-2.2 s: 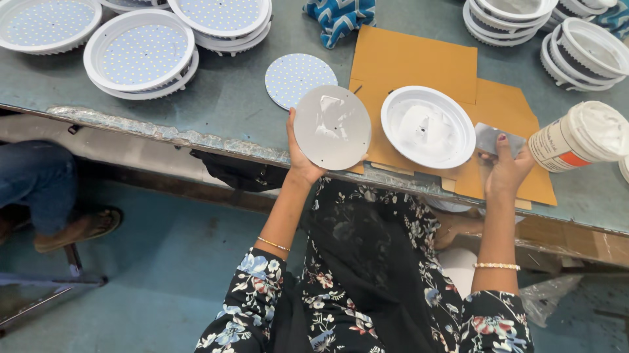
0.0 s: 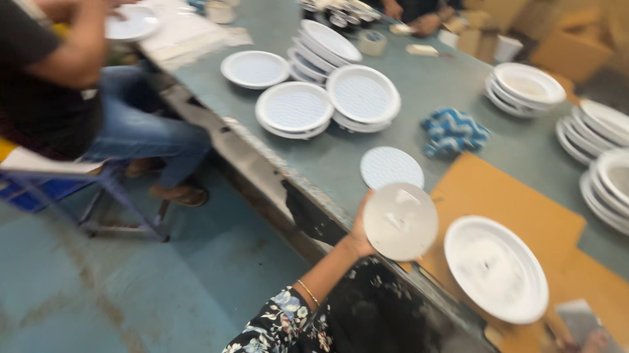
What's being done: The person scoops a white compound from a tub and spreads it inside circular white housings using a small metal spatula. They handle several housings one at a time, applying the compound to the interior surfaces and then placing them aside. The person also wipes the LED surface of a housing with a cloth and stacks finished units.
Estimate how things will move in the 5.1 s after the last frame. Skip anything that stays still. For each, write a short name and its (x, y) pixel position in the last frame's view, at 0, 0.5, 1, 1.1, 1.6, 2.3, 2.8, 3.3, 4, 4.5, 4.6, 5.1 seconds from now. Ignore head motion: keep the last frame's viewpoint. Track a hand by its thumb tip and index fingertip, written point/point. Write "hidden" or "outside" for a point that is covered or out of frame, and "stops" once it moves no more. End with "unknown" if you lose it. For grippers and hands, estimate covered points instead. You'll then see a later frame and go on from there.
round LED board with metal back: (400, 222) (410, 261) (411, 252) (407, 250) (390, 234) (388, 221) (378, 218) (371, 213) (379, 225) (377, 217) (379, 216) (414, 215)
small metal spatula: (580, 322) (466, 271) (434, 262) (426, 265) (432, 238) (401, 227) (369, 250) (623, 307) (613, 301) outside outside (492, 229)
left hand: (367, 189)/(407, 193) (384, 244)/(415, 246) (400, 238)/(422, 235) (395, 235)/(419, 234) (366, 219)/(391, 223) (380, 208)/(399, 209) (357, 186)/(387, 196) (353, 179)/(379, 190) (364, 186)/(391, 203) (361, 180)/(389, 196) (362, 179)/(391, 194) (389, 181)/(427, 196)
right hand: (602, 332)/(616, 333) (473, 277)/(475, 273) (428, 261)/(430, 241) (421, 261)/(423, 242) (428, 236)/(430, 229) (396, 227)/(400, 213) (374, 255)/(374, 238) (612, 312)/(616, 303) (599, 298)/outside (625, 307)/outside (628, 308)/outside (495, 235)/(497, 222)

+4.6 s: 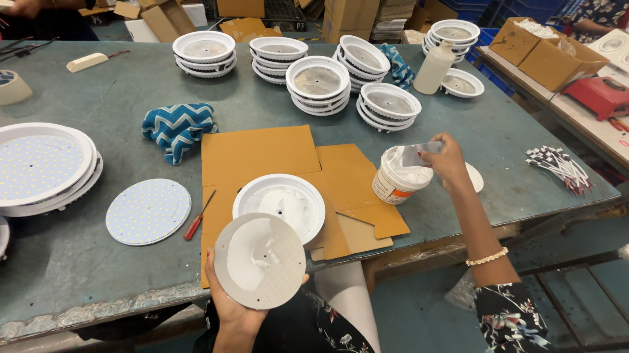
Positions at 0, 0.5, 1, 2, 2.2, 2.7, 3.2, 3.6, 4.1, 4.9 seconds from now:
round LED board with metal back: (259, 261) (286, 229) (287, 232) (301, 242) (302, 240) (309, 238) (312, 237) (313, 237) (315, 244) (318, 261)
small metal spatula: (421, 153) (339, 181) (311, 233) (329, 244) (346, 258) (344, 251) (349, 258) (343, 246) (327, 225) (326, 239)
left hand: (208, 249)/(247, 228) (236, 225)/(278, 202) (241, 230)/(274, 205) (257, 232)/(289, 210) (259, 236)/(288, 211) (288, 246)/(298, 216) (301, 249)/(302, 213) (299, 250)/(303, 214) (285, 242)/(311, 221) (276, 243)/(313, 222)
right hand: (419, 154)/(426, 142) (345, 184)/(336, 173) (330, 240)/(311, 224) (346, 249)/(327, 236) (354, 260)/(338, 247) (339, 254)/(335, 244) (348, 257)/(345, 252) (339, 248)/(342, 247) (329, 233)/(318, 218) (333, 248)/(315, 233)

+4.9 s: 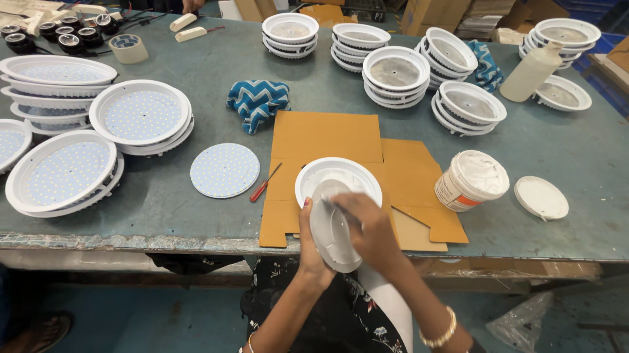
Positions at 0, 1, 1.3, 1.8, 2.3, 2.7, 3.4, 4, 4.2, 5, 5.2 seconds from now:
round LED board with metal back: (335, 227) (328, 224) (320, 221) (317, 204) (304, 182) (333, 195) (321, 186) (26, 153) (39, 150) (52, 150) (40, 161)
white round lamp housing: (339, 189) (339, 189) (339, 189) (339, 189) (339, 189) (339, 189) (318, 185) (19, 152) (34, 149) (49, 150) (37, 160)
small metal spatula: (343, 208) (335, 203) (343, 250) (345, 229) (410, 178) (416, 193) (415, 184) (413, 178) stops
left hand: (303, 204)/(338, 195) (288, 203)/(322, 192) (279, 202)/(313, 188) (293, 206)/(309, 187) (287, 181)/(305, 164) (359, 213)/(347, 185) (283, 189)/(279, 177) (6, 179)/outside (15, 174)/(1, 175) (55, 175)/(39, 194) (45, 187)/(28, 217)
right hand: (348, 217)/(335, 200) (349, 205)/(337, 193) (347, 250)/(336, 236) (337, 230)/(343, 225) (410, 178)/(413, 175) (419, 192)/(429, 186) (415, 186)/(441, 175) (412, 176)/(426, 168) stops

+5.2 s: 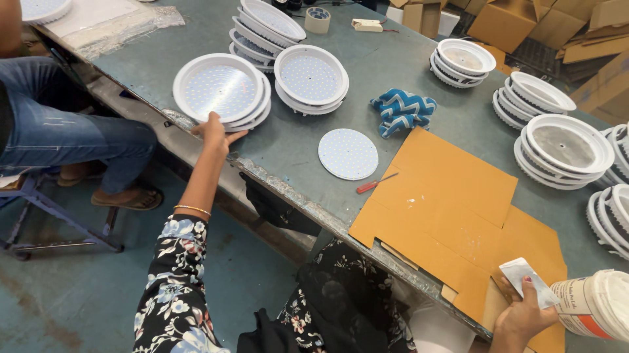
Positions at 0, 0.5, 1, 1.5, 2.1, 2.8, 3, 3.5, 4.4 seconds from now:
round LED board with metal back: (218, 89) (178, 57) (178, 38) stops
white round lamp housing: (218, 88) (178, 56) (179, 38) stops
small metal spatula: (527, 281) (527, 284) (531, 283) (531, 285) (525, 283) (543, 287) (551, 292) (554, 289) (549, 286)
stack of two white housings with LED boards: (231, 105) (192, 73) (191, 58) stops
blue zigzag cloth: (403, 112) (403, 112) (403, 112) (403, 112) (416, 107) (436, 125) (436, 125) (436, 125) (438, 111)
left hand: (214, 111)/(190, 126) (187, 64)/(169, 75) (149, 51)/(192, 65) (205, 63)/(243, 75) (405, 117)/(409, 107) unknown
right hand: (524, 283)/(553, 280) (525, 283)/(545, 282) (528, 285)/(552, 282) (531, 286)/(568, 289) (526, 283)/(557, 284) (544, 285)/(565, 289) (552, 289)/(569, 293) (555, 285)/(572, 286) (548, 283)/(546, 280)

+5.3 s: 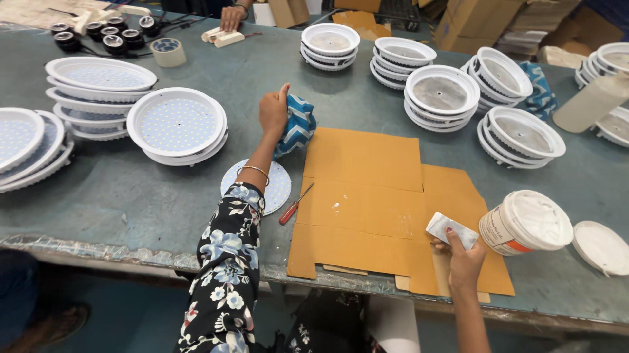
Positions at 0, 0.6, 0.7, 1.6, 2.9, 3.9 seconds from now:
small metal spatula: (451, 230) (429, 224) (427, 226) (432, 229) (459, 220) (575, 212)
white round lamp housing: (442, 90) (442, 90) (442, 90) (431, 70) (363, 200) (384, 214)
left hand: (287, 80)/(283, 100) (378, 82)/(364, 73) (404, 87)/(388, 83) (432, 67)/(413, 62) (345, 204)/(335, 207) (366, 204)/(358, 207)
right hand: (449, 230)/(448, 228) (427, 223)/(421, 226) (425, 225)/(418, 229) (431, 225)/(423, 229) (458, 220)/(453, 221) (594, 224)/(574, 221)

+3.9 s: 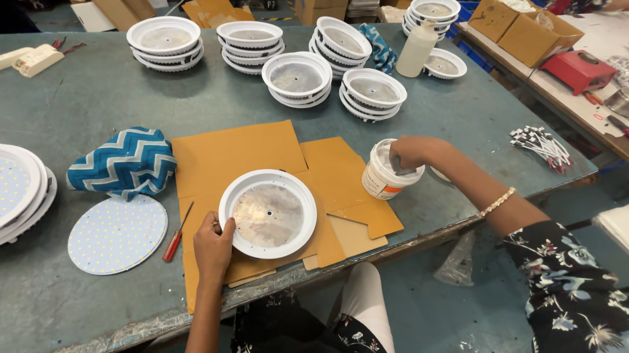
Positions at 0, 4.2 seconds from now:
small metal spatula: (395, 160) (358, 133)
white round lamp housing: (267, 213) (290, 194)
right hand: (407, 165)/(397, 167) (355, 143)/(362, 129)

